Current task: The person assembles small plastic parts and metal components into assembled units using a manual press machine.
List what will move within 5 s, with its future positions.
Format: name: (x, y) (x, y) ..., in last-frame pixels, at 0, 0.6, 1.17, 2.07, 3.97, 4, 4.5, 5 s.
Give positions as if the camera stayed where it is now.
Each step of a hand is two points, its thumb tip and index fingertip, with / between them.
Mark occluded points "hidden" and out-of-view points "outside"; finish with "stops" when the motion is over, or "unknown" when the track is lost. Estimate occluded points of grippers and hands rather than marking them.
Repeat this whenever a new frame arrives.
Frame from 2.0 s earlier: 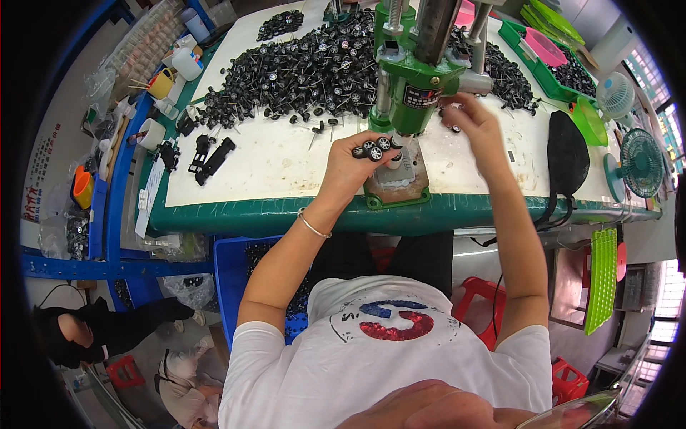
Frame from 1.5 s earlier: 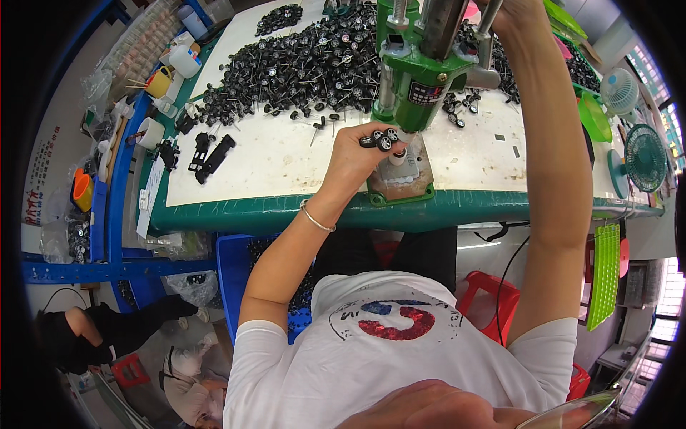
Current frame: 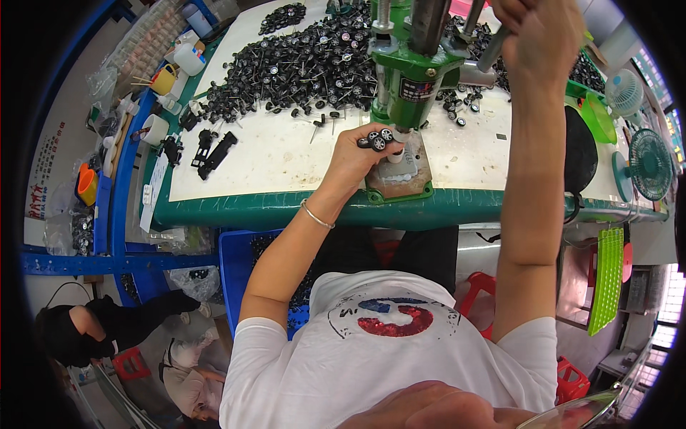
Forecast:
metal press lever: (494, 47) (485, 13) (485, 13) (485, 13) (500, 62) (498, 60) (491, 14) (490, 15)
bunch of black toy wheels on axles: (376, 139) (301, 123) (313, 130) (368, 142) (382, 139) (383, 139) (320, 121) (333, 115)
small black toy wheel: hidden hidden (434, 113) (402, 149) (403, 153) (402, 153) hidden hidden
left hand: (402, 150)/(397, 135) (318, 125)/(311, 129) (306, 134)/(305, 134) (389, 151)/(382, 146) (407, 150)/(403, 143) (406, 149)/(402, 142) (341, 126)/(334, 128) (336, 122)/(329, 120)

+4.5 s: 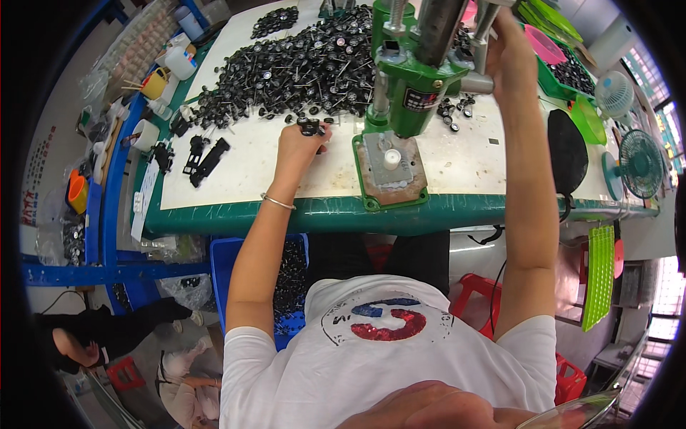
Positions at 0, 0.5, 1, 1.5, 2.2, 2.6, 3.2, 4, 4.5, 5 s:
metal press lever: (486, 21) (485, 22) (485, 22) (485, 22) (485, 22) (485, 22) (483, 32) (505, 75) (497, 59) (489, 25)
bunch of black toy wheels on axles: (311, 128) (323, 121) (313, 134) (343, 142) (357, 146) (370, 146) (369, 144) (367, 148) (365, 143) (270, 247)
small black toy wheel: hidden (448, 123) (451, 139) (399, 151) (394, 155) (394, 160) (394, 160) (394, 161) (393, 159) hidden
left hand: (332, 133)/(325, 135) (326, 129)/(319, 127) (335, 135)/(332, 132) (373, 148)/(366, 140) (386, 152)/(381, 143) (401, 155)/(391, 146) (400, 155)/(391, 142) (398, 156)/(389, 144) (395, 151)/(387, 139) (284, 267)/(278, 254)
right hand: (492, 12)/(474, 9) (446, 129)/(447, 121) (451, 146)/(451, 135) (405, 144)/(401, 138) (402, 143)/(395, 139) (484, 71)/(471, 56) outside (600, 48)/(577, 70) outside (476, 85)/(474, 86)

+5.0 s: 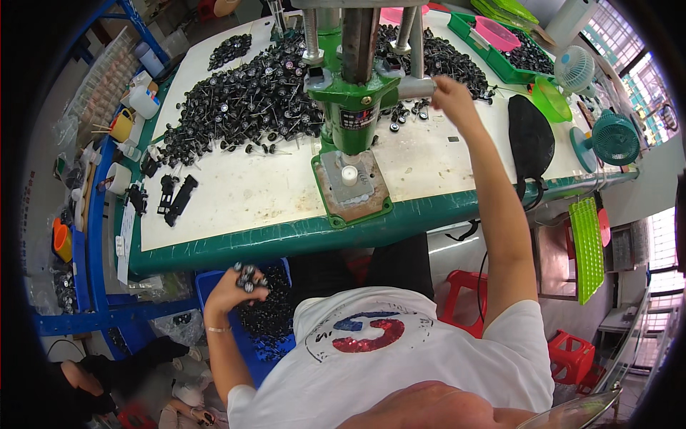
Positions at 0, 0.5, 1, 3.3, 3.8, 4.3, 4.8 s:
metal press lever: (405, 27) (405, 27) (405, 27) (432, 80) (411, 49) (404, 28) (404, 28)
bunch of black toy wheels on axles: hidden hidden (270, 143) (337, 159) (289, 163) (245, 148) (235, 162)
small black toy wheel: hidden (424, 112) (363, 160) (348, 176) hidden hidden hidden
small black toy wheel: hidden hidden hidden hidden hidden (401, 118) (376, 138)
left hand: (265, 295)/(257, 283) (273, 254)/(275, 242) (279, 149)/(266, 156) (349, 170)/(345, 156) (287, 154)/(287, 147) (263, 146)/(253, 157) (251, 158)/(248, 157)
right hand: (423, 85)/(422, 86) (426, 115)/(426, 111) (364, 155)/(358, 151) (565, 64)/(530, 71) outside (402, 122)/(402, 115) (379, 134)/(370, 131)

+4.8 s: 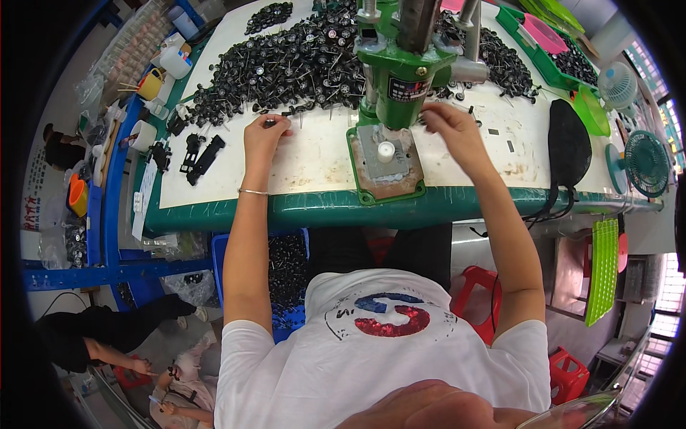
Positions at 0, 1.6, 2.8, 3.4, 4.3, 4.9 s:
metal press lever: (468, 11) (485, 44) (491, 44) (480, 8) stops
bunch of black toy wheels on axles: (270, 123) (365, 141) (378, 140) (286, 118) (327, 125) (349, 132)
small black toy wheel: (422, 119) (389, 151) hidden hidden hidden hidden
small black toy wheel: hidden hidden hidden hidden (436, 97) (413, 132)
left hand: (288, 121)/(285, 120) (392, 145)/(390, 138) (405, 148)/(404, 134) (301, 115)/(296, 119) (343, 128)/(343, 126) (366, 138)/(366, 132)

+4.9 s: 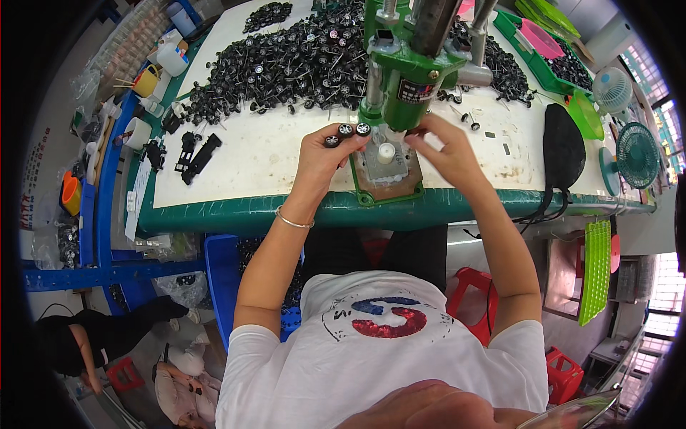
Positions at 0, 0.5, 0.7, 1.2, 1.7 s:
metal press lever: (482, 14) (482, 14) (482, 14) (486, 16) (486, 45)
bunch of black toy wheels on axles: (346, 133) (363, 140) (371, 141) stops
small black toy wheel: (411, 133) (388, 149) stops
left hand: (363, 139)/(363, 133) (379, 146)/(378, 138) (390, 150)/(389, 141) stops
right hand: (410, 141)/(408, 128) (396, 156)/(394, 136) (452, 102)/(447, 89) unknown

